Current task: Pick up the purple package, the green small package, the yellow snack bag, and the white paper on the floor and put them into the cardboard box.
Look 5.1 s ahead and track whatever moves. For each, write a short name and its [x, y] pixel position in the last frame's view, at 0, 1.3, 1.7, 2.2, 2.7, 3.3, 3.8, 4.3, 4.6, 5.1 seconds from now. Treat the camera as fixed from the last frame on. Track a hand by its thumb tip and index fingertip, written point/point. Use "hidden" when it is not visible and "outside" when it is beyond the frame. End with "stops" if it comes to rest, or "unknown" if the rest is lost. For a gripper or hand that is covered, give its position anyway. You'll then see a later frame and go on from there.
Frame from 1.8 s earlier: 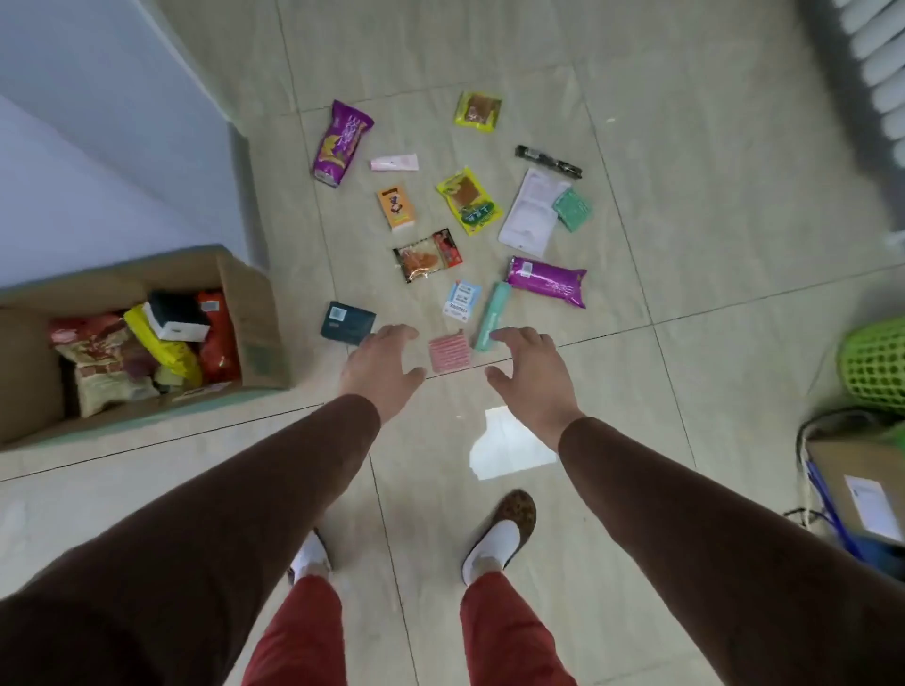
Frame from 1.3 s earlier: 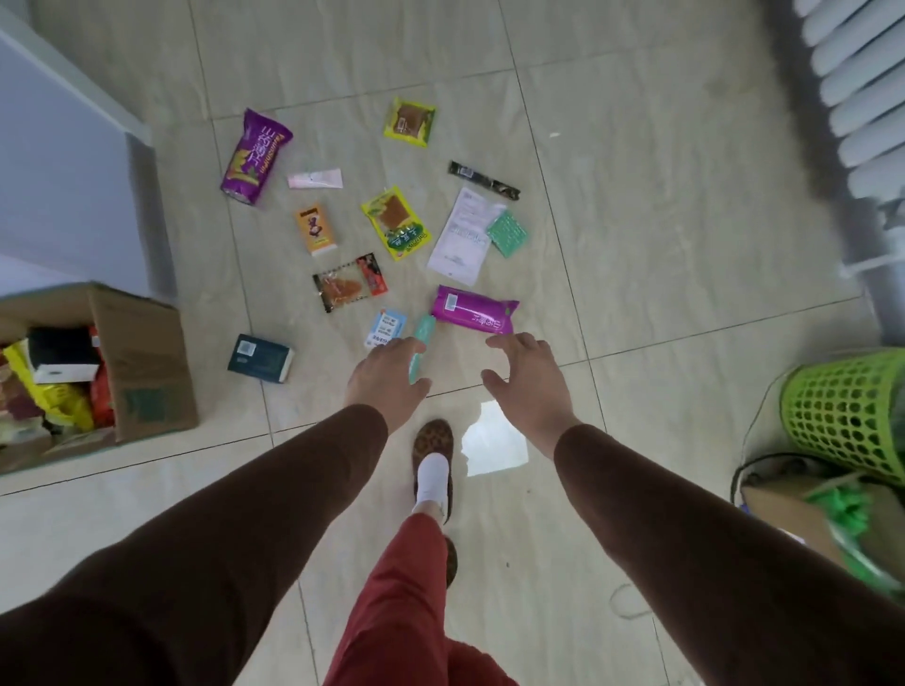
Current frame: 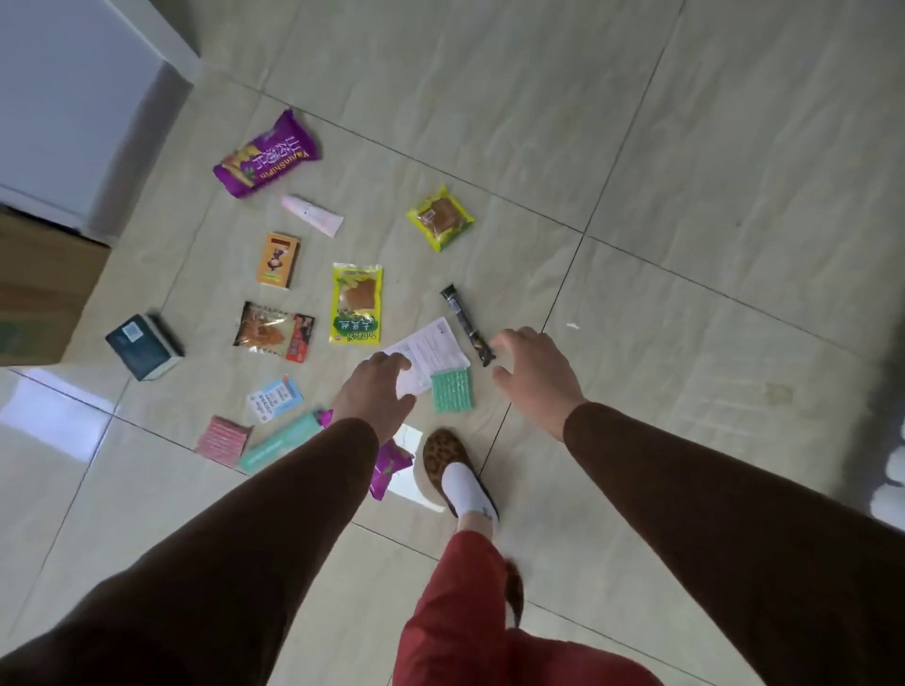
purple package with barcode: [385, 464] [385, 464] [385, 464] [385, 464] [355, 433] [350, 461] [125, 586] outside outside outside
small green packet: [451, 390] [451, 390] [452, 381] [462, 390] [392, 418] [384, 447] [164, 570] outside outside outside
small yellow snack bag: [440, 218] [457, 256] [430, 340] [438, 357] [381, 308] [396, 361] [250, 438] [74, 465] outside outside
white paper pouch: [424, 355] [424, 355] [424, 355] [396, 377] [351, 338] [337, 360] [155, 432] outside outside outside
yellow and green snack bag: [356, 303] [356, 303] [356, 303] [356, 303] [339, 296] [362, 329] [218, 362] [12, 410] outside outside
black stick sachet: [467, 324] [447, 304] [444, 381] [444, 391] [371, 431] [355, 457] [97, 610] outside outside outside
left hand: [410, 393]/[407, 365] [458, 314]/[449, 314] [462, 393]/[432, 387] [444, 394]/[444, 401] [381, 423]/[371, 430] [369, 449]/[364, 458] [129, 587]/[111, 609] outside outside outside
right hand: [500, 365]/[497, 347] [453, 258]/[456, 245] [423, 344]/[422, 327] [426, 360]/[422, 348] [366, 318]/[347, 302] [368, 362]/[375, 350] [168, 473]/[183, 447] outside outside outside

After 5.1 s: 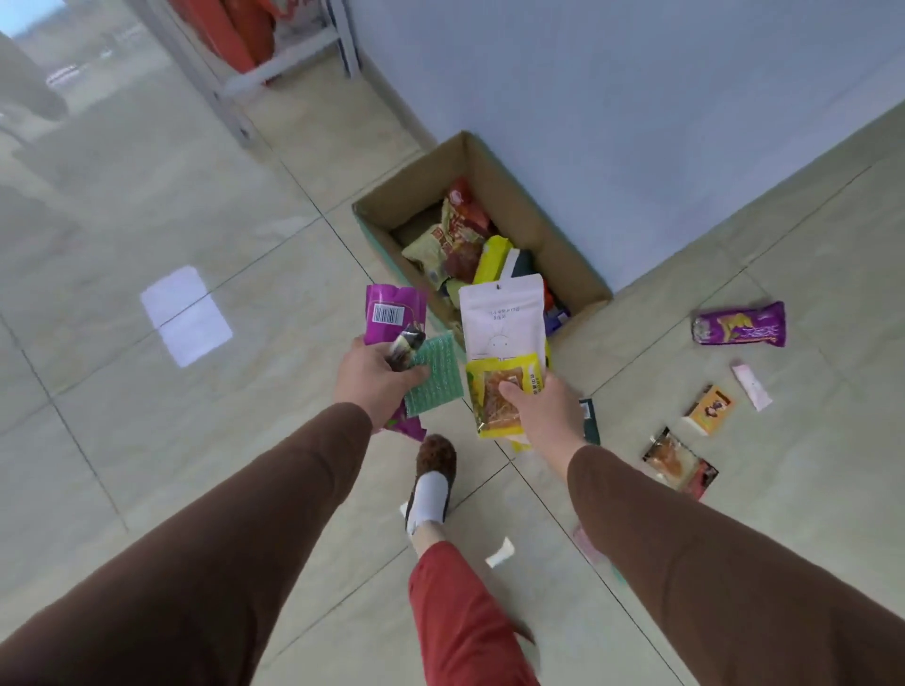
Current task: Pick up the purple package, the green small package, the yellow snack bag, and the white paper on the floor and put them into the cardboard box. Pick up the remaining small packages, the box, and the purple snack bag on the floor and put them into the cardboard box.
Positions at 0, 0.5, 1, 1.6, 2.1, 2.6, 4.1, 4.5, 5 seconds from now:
purple package with barcode: [393, 332] [432, 199] [489, 220] [474, 228] stops
small green packet: [434, 373] [449, 231] [457, 237] hidden hidden hidden hidden hidden hidden
small yellow snack bag: [503, 395] [491, 325] [457, 279] stops
white paper pouch: [503, 321] [525, 262] [498, 273] stops
yellow and green snack bag: [528, 344] [483, 260] [519, 322] [513, 330] stops
black stick sachet: [403, 347] [441, 196] hidden hidden hidden hidden hidden hidden hidden
dark teal box: [587, 421] [587, 421] [587, 421] [587, 421] [587, 421] [587, 421] [656, 542] [661, 541] [664, 479]
pink striped packet: [585, 542] [585, 542] [585, 542] [585, 542] [585, 542] [585, 542] [643, 574] [653, 580] [672, 547]
long mint green box: [659, 568] [659, 568] [659, 568] [659, 568] [659, 568] [659, 568] [671, 577] [678, 574] [695, 539]
clear and red snack packet: [680, 464] [680, 464] [680, 464] [680, 464] [680, 464] [680, 464] [680, 464] [680, 464] [695, 475]
left hand: [431, 369]/[413, 364] [443, 217]/[436, 203] [469, 222]/[482, 189] [499, 294]/[519, 280] [586, 499]/[604, 477] [604, 488]/[622, 477] [658, 550]/[665, 502] [663, 550]/[666, 515] [676, 491]/[684, 452]
right hand: [501, 379]/[514, 390] [496, 270]/[508, 284] [501, 274]/[528, 278] [542, 368]/[567, 369] [619, 596]/[639, 590] [650, 598]/[668, 590] [648, 561]/[656, 584] [657, 569]/[664, 582] [673, 538]/[680, 548]

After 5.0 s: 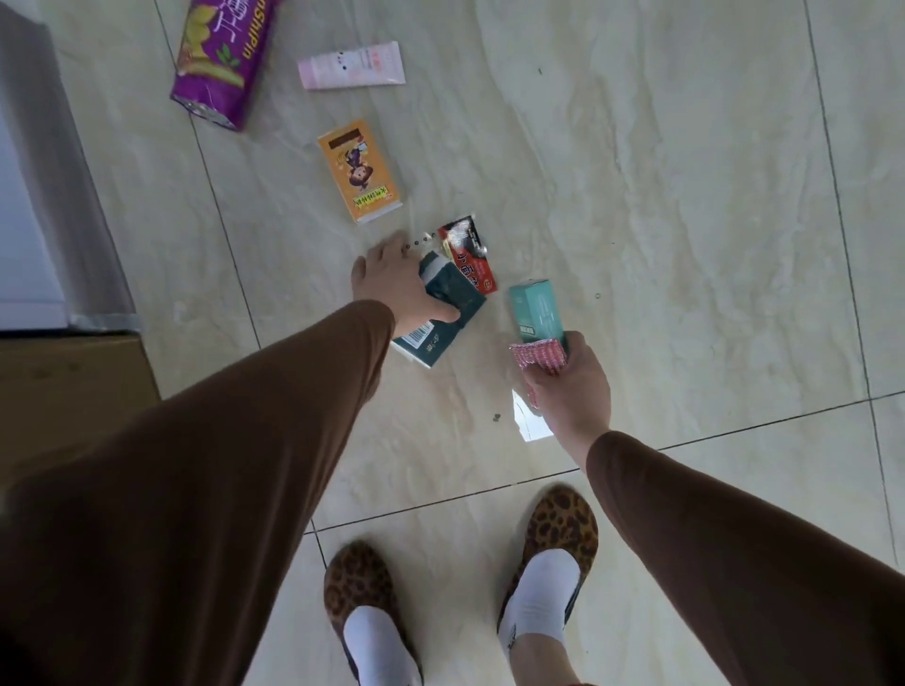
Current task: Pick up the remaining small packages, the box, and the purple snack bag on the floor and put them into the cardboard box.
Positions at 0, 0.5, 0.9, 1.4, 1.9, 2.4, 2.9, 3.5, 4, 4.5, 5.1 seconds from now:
dark teal box: [438, 311] [376, 385] [247, 342] [251, 258] [275, 249] [236, 76] [272, 108] [289, 156] [249, 226] [127, 506] outside
pink striped packet: [539, 358] [489, 345] [395, 284] [370, 216] [368, 229] [399, 174] [415, 175] [414, 205] [418, 234] [340, 404] outside
long mint green box: [537, 322] [479, 307] [375, 235] [354, 185] [347, 198] [357, 150] [377, 166] [378, 188] [393, 212] [295, 409] outside
clear and red snack packet: [455, 255] [361, 314] [196, 247] [202, 163] [221, 157] outside [272, 25] [276, 65] [214, 113] outside outside
small orange box: [359, 171] [359, 171] [359, 171] [359, 171] [352, 152] [346, 94] [359, 105] [372, 132] [414, 150] [318, 337] outside
pale pink tube: [352, 66] [352, 66] [352, 66] [352, 66] [352, 66] [352, 66] [363, 66] [352, 103] hidden hidden hidden
purple chip bag: [223, 54] [223, 54] [223, 54] [223, 54] [223, 54] [223, 54] outside [256, 52] [195, 123] [81, 328] outside
left hand: [458, 309]/[416, 249] [394, 391]/[352, 355] [245, 342]/[197, 305] [237, 244]/[204, 216] [262, 220]/[230, 207] [214, 7]/outside [260, 69]/[260, 74] [273, 106]/[253, 108] [194, 167]/[208, 176] outside outside
right hand: [519, 361]/[541, 352] [466, 351]/[484, 344] [335, 268]/[356, 253] [298, 165]/[361, 156] [309, 185]/[338, 166] [340, 129]/[335, 103] [360, 133]/[352, 102] [357, 165]/[362, 142] [312, 191]/[324, 166] [35, 550]/[86, 491] outside

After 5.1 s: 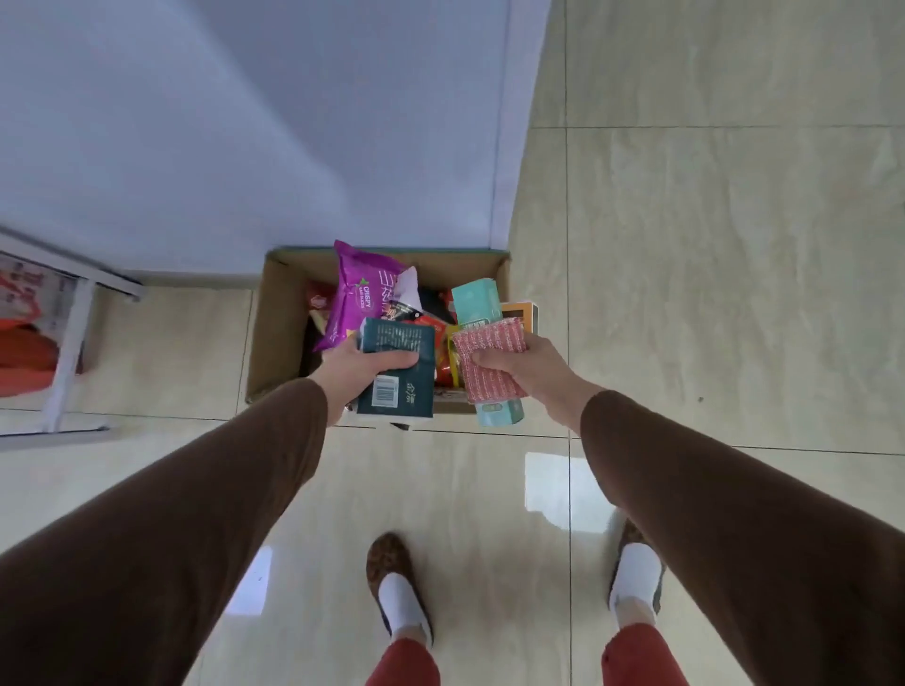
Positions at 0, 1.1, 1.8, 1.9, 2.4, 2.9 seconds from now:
dark teal box: [396, 369] [336, 358] stops
pink striped packet: [492, 359] [380, 454] [380, 454] [380, 454] [389, 452] [349, 412]
long mint green box: [486, 351] [379, 343] stops
small orange box: [519, 318] [464, 354] stops
purple chip bag: [359, 294] [302, 320] stops
left hand: [420, 363]/[397, 351] [249, 333]/[245, 302] [292, 455]/[301, 444] [315, 470]/[323, 460] [374, 458]/[373, 444] [329, 420]/[330, 410]
right hand: [470, 357]/[481, 343] [341, 312]/[354, 295] [354, 449]/[360, 436] [368, 462]/[375, 449] [397, 459]/[404, 440] [360, 415]/[368, 401]

